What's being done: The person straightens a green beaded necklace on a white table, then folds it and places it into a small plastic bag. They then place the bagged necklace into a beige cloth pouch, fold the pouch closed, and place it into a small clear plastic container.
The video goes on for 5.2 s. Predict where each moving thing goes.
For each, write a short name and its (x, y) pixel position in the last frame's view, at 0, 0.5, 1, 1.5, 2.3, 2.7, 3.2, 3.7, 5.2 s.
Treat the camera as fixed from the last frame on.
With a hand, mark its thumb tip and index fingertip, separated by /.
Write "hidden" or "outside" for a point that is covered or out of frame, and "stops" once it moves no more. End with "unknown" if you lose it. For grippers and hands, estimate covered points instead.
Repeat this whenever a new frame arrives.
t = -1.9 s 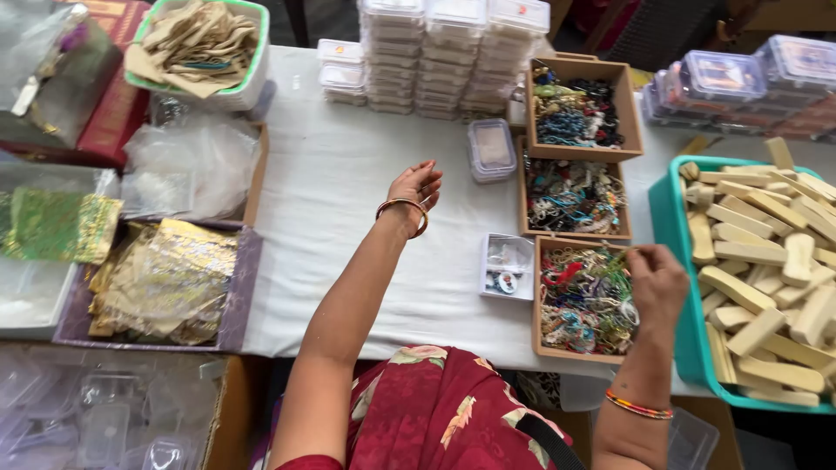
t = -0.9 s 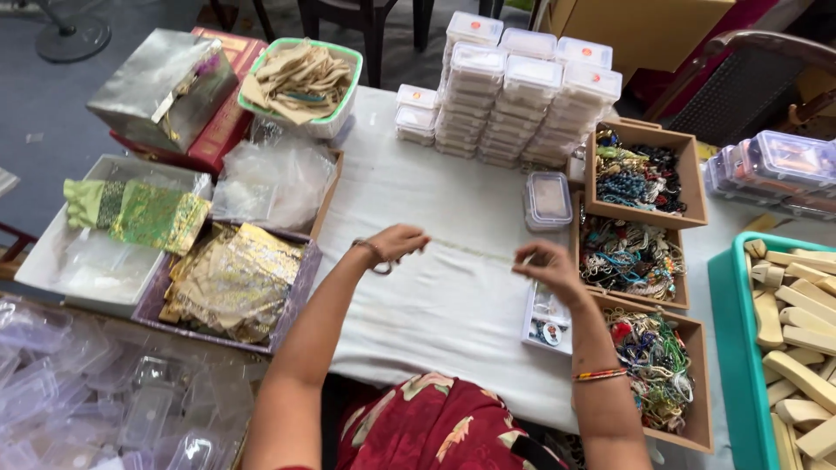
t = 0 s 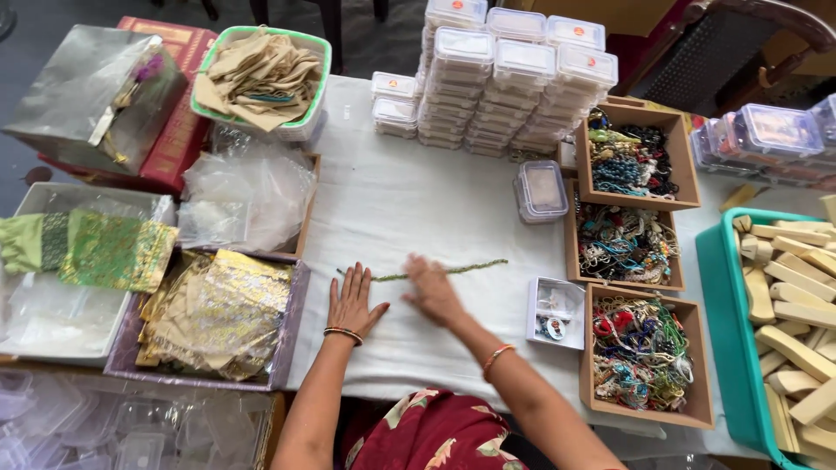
green beaded necklace: (444, 272) (431, 269) (431, 269) (431, 269) (425, 264) (429, 263) (420, 258) stops
left hand: (388, 304)/(366, 267) (386, 297)/(369, 261) (379, 285)/(368, 260) (378, 286)/(364, 259) (378, 282)/(360, 253) stops
right hand: (401, 295)/(405, 261) (417, 358)/(403, 329) (457, 403)/(460, 403) (385, 378)/(376, 381) (411, 285)/(417, 251) (498, 270)/(499, 262) (438, 253)/(437, 229) (495, 261)/(499, 253) (424, 262)/(435, 231)

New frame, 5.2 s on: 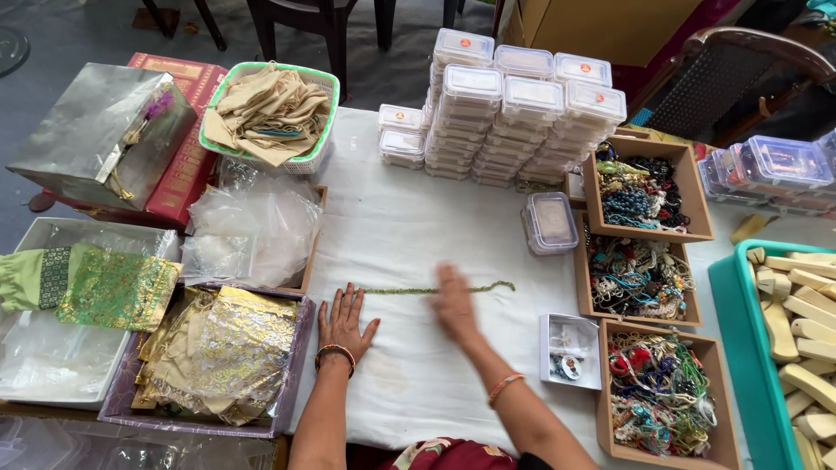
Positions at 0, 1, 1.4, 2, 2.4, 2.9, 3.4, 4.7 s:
green beaded necklace: (421, 291) (399, 294) (421, 290) (416, 295) (422, 297) (430, 295) (430, 298) (434, 308)
left hand: (376, 321)/(360, 288) (378, 325)/(358, 293) (410, 309)/(393, 274) (391, 301)/(395, 298) (391, 306)/(397, 288) (405, 310)/(406, 280) (403, 312)/(402, 280) (428, 319)/(427, 290)
right hand: (425, 298)/(437, 266) (410, 294)/(414, 275) (437, 307)/(443, 298) (418, 315)/(429, 282) (433, 307)/(453, 277) (447, 303)/(468, 278) (444, 317)/(464, 287) (441, 336)/(455, 303)

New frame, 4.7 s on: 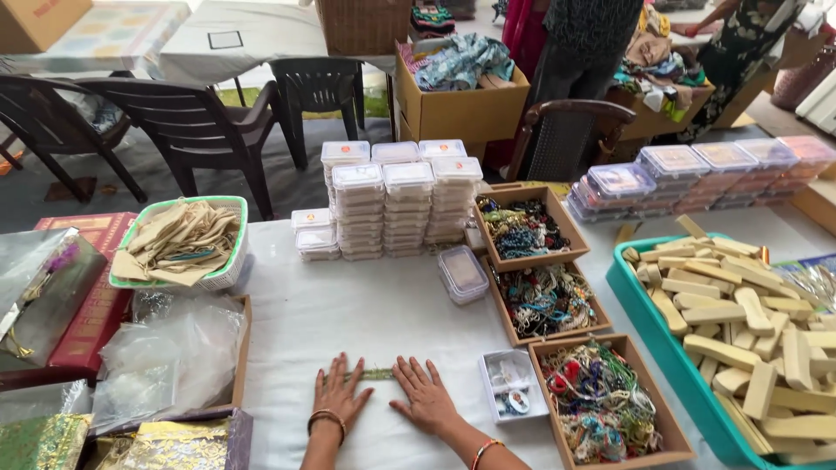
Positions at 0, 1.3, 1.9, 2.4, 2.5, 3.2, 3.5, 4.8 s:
left hand: (374, 388)/(364, 357) (368, 384)/(353, 354) (336, 379)/(310, 358) (371, 387)/(364, 358) (359, 395)/(355, 366) (371, 395)/(360, 364) (396, 382)/(376, 351) (340, 383)/(339, 370)

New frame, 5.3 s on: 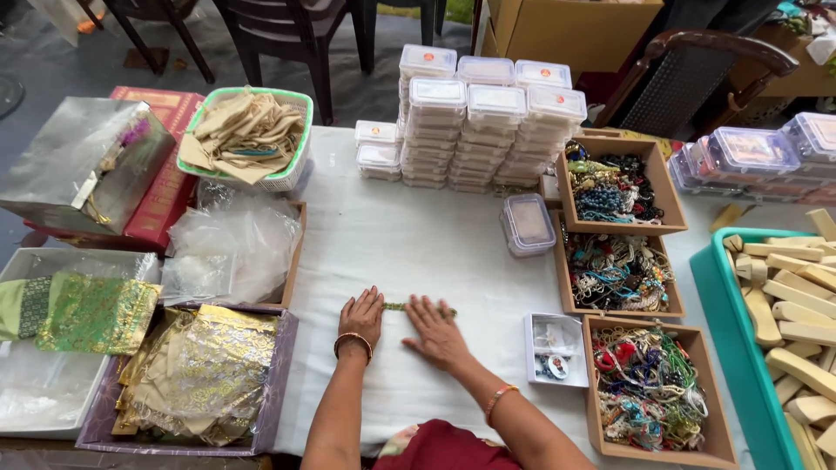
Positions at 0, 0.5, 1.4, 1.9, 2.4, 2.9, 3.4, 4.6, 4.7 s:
green beaded necklace: (397, 307) (414, 309) (423, 309) (439, 289) (416, 295) (425, 303) (426, 302) (402, 309) (409, 307)
left hand: (381, 308)/(381, 295) (383, 309)/(382, 305) (369, 305)/(353, 284) (379, 310)/(360, 285) (382, 311)/(360, 282) (382, 312)/(359, 286) (382, 314)/(360, 289) (373, 312)/(375, 293) (381, 317)/(385, 301)
right hand: (401, 337)/(407, 301) (442, 322)/(447, 312) (493, 301)/(486, 301) (397, 321)/(401, 289) (410, 313)/(424, 280) (474, 303)/(489, 280) (457, 311)/(474, 287) (422, 330)/(425, 311) (433, 329)/(436, 312)

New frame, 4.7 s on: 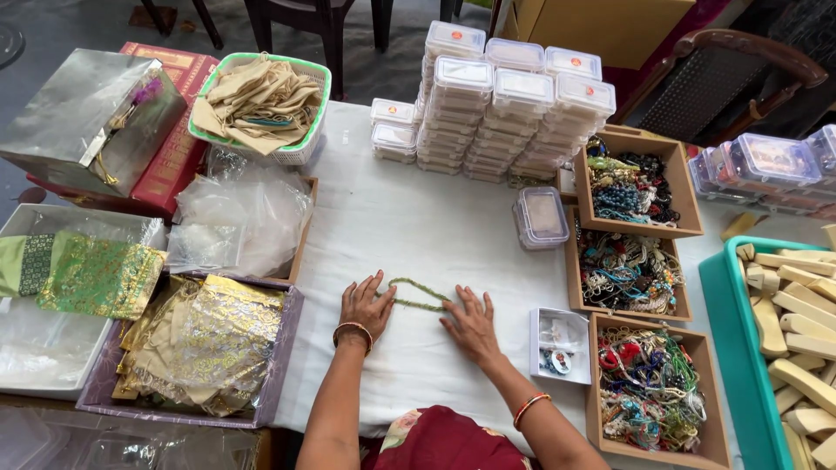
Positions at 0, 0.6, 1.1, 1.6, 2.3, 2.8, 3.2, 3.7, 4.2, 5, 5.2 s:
green beaded necklace: (418, 295) (423, 300) (416, 302) (411, 299) (422, 301) (423, 300) (405, 301) (420, 302) (427, 302) (435, 301) (435, 302)
left hand: (389, 304)/(394, 287) (395, 305)/(397, 286) (381, 299)/(383, 296) (383, 299)/(381, 298) (385, 300)/(391, 294) (412, 315)/(397, 281) (457, 327)/(450, 291) (405, 301)/(375, 272) (413, 318)/(403, 291) (410, 296)/(408, 293) (406, 299)/(395, 279)
right hand: (441, 319)/(445, 303) (445, 314)/(452, 305) (434, 318)/(448, 285) (425, 328)/(434, 291) (441, 326)/(456, 291) (444, 322)/(457, 290) (444, 322)/(458, 289) (445, 324)/(458, 292) (446, 324)/(458, 292) (446, 323)/(459, 291) (450, 322)/(469, 288)

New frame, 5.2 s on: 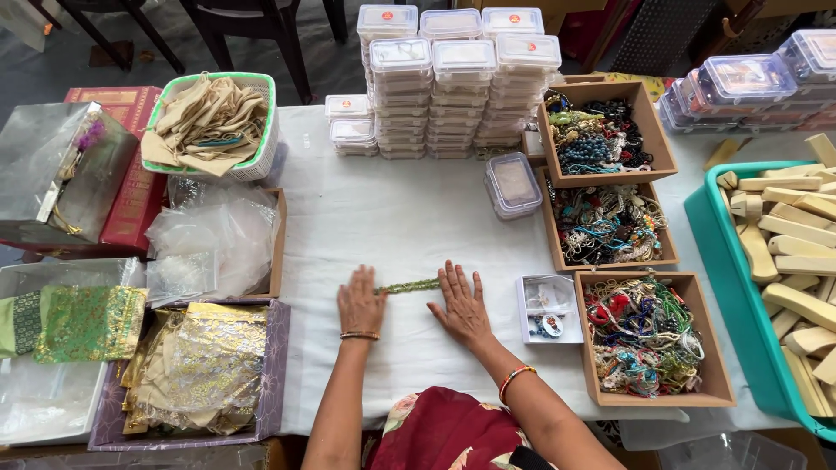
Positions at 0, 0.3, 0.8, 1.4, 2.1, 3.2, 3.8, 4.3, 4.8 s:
green beaded necklace: (411, 286) (409, 284) (408, 285) (409, 285) (415, 281) (401, 291) (420, 302) (398, 287) (424, 302)
left hand: (384, 289)/(369, 270) (401, 310)/(382, 275) (401, 310)/(380, 274) (371, 302)/(367, 299) (360, 303)/(364, 295) (394, 276)/(397, 264) (410, 294)/(417, 302) (394, 271)/(402, 268) (418, 299)/(431, 305)
right hand: (427, 303)/(441, 266) (425, 303)/(432, 274) (426, 305)/(430, 273) (439, 292)/(444, 283) (442, 276)/(467, 252) (410, 317)/(416, 314) (417, 286)/(424, 284) (413, 300)/(415, 303) (422, 285)/(427, 286)

